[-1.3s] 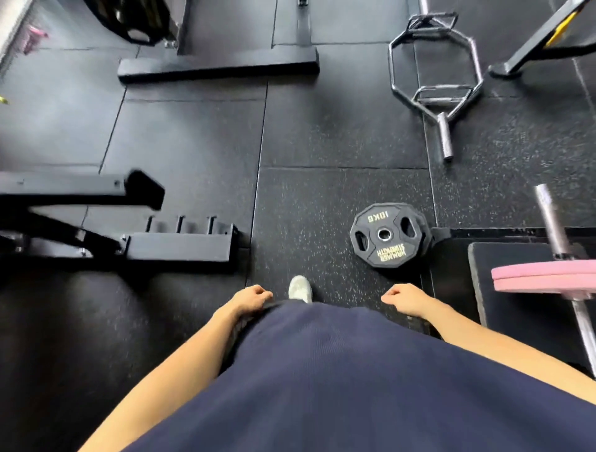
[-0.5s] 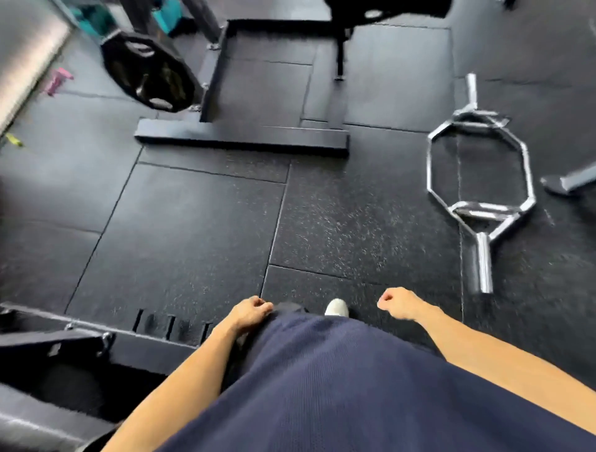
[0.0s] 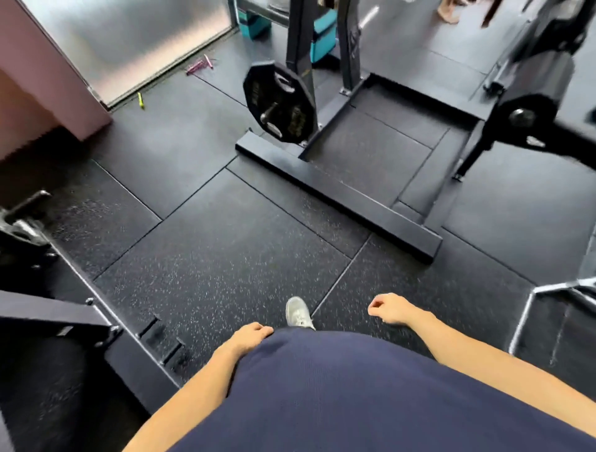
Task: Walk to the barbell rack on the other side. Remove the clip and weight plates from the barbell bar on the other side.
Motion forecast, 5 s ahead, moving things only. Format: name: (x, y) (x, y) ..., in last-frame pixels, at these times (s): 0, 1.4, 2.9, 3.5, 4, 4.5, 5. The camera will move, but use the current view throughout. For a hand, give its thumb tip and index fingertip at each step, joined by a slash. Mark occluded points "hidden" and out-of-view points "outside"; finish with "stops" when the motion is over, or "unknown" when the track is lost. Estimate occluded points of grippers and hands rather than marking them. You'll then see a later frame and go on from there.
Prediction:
left hand: (270, 330)/(269, 335) (167, 139)/(169, 149) outside unknown
right hand: (370, 312)/(370, 315) (204, 98)/(209, 102) outside unknown

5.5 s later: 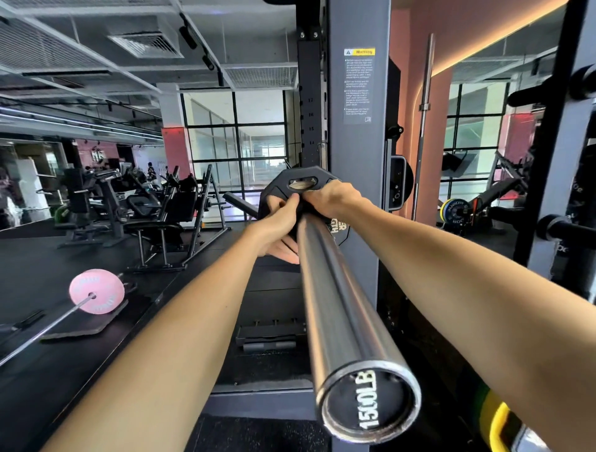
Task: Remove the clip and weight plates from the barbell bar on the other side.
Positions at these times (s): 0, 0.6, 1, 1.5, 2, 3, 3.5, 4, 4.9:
black barbell collar clip: (305, 207) (308, 209) (310, 213) (326, 269) hidden outside (141, 359) (179, 368) (195, 397)
left hand: (301, 191)/(300, 217) (297, 206)/(292, 215) (302, 210)/(308, 221) (309, 243)/(335, 274) (353, 417)/(402, 450) outside/(45, 396) (149, 383)/(149, 340) (182, 389)/(180, 360) (180, 381)/(174, 354)
right hand: (297, 191)/(318, 198) (335, 188)/(335, 204) (346, 209)/(339, 220) (383, 244)/(375, 270) (539, 404)/outside (122, 399)/(113, 428) (178, 350)/(183, 348) (203, 368)/(201, 369) (194, 360)/(205, 345)

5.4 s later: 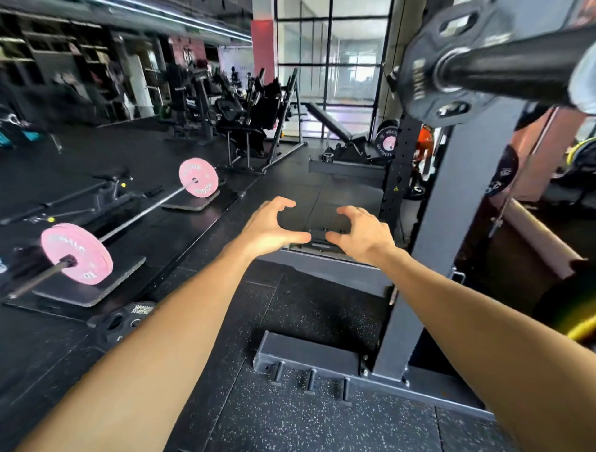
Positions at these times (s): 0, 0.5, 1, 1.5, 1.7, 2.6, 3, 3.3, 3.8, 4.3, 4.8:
black 2.5 kg Hammer Strength plate: (453, 67) (453, 67) (453, 67) (450, 71) (447, 75) (466, 78) (508, 81) (574, 85) outside hidden outside
left hand: (312, 237)/(298, 204) (453, 170)/(415, 113) (438, 46)/(426, 18) (449, 29)/(447, 3) (436, 36)/(417, 28) (415, 57)/(412, 36) (431, 49)/(430, 18) (450, 32)/(459, 15) outside outside outside
right hand: (330, 232)/(341, 208) (509, 176)/(525, 132) (542, 64)/(563, 31) (491, 80)/(517, 47) (477, 81)/(519, 17) (540, 56)/(561, 48) outside outside unknown

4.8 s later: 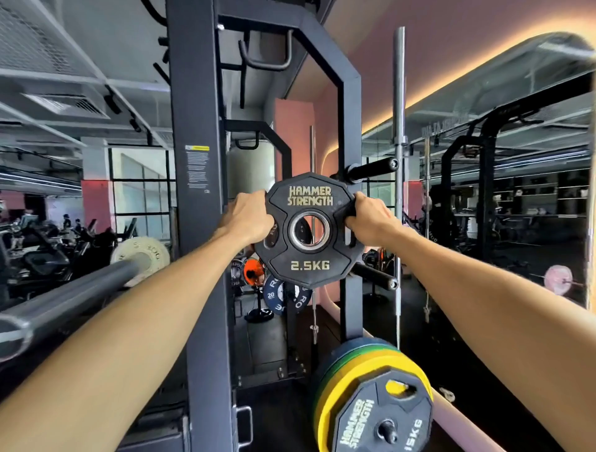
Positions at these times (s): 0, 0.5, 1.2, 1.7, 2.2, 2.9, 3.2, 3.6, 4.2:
black 2.5 kg Hammer Strength plate: (309, 230) (378, 224) (421, 173) (395, 162) (364, 172) (357, 174) stops
left hand: (261, 216)/(266, 206) (345, 212)/(344, 207) (399, 159)/(399, 156) (375, 151)/(375, 148) (343, 162)/(342, 157) (340, 173)/(332, 168) (352, 202)/(340, 196) (360, 220)/(336, 208) (289, 230)/(243, 210)
right hand: (352, 217)/(356, 211) (411, 213)/(412, 208) (446, 164)/(445, 159) (417, 156)/(421, 155) (381, 167)/(383, 165) (373, 173)/(376, 170) (376, 198)/(379, 193) (377, 220)/(372, 209) (311, 231)/(297, 214)

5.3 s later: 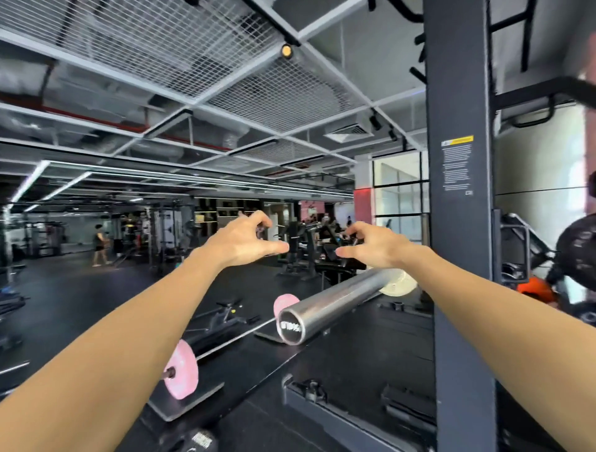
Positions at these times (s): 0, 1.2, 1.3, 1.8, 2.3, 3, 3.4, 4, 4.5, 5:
small cream Rogue plate: (399, 281) (387, 268) (386, 268) (366, 281) (308, 313) (291, 298) (442, 265) outside outside outside
left hand: (289, 245)/(272, 227) (375, 262)/(376, 259) (374, 263)/(374, 260) (352, 268)/(358, 267) (300, 290)/(310, 283) (283, 262)/(293, 258) (403, 237)/(414, 229) (593, 217)/outside outside outside
right hand: (334, 247)/(344, 232) (405, 266)/(417, 264) (404, 266)/(419, 263) (383, 271)/(393, 277) (337, 300)/(348, 306) (343, 275)/(362, 277) (493, 240)/(504, 237) outside outside outside

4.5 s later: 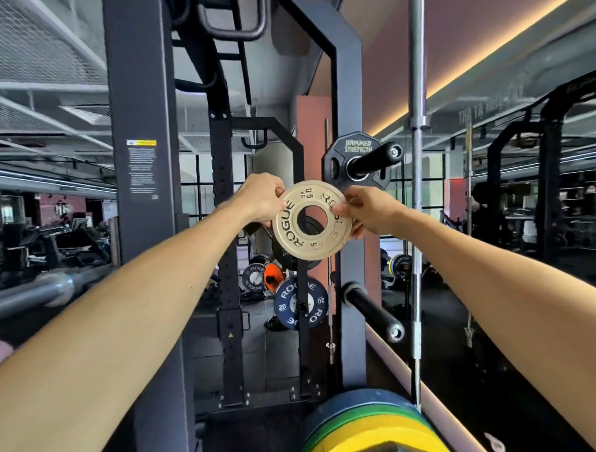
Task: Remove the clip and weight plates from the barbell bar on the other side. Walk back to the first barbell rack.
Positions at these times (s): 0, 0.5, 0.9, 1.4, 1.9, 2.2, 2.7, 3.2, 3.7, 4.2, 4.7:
small cream Rogue plate: (312, 220) (423, 211) (430, 149) (390, 158) (367, 168) (367, 169) (374, 169) hidden hidden hidden hidden
left hand: (287, 204)/(290, 199) (373, 198)/(375, 196) (379, 133)/(389, 132) (354, 145)/(359, 142) (335, 157)/(340, 154) (339, 156)/(338, 156) (321, 230)/(299, 221) outside unknown
right hand: (337, 208)/(342, 209) (426, 199)/(425, 200) (434, 137)/(432, 141) (394, 150)/(405, 150) (371, 162)/(386, 166) (372, 163)/(385, 164) (345, 236)/(347, 230) outside/(255, 438) outside outside unknown

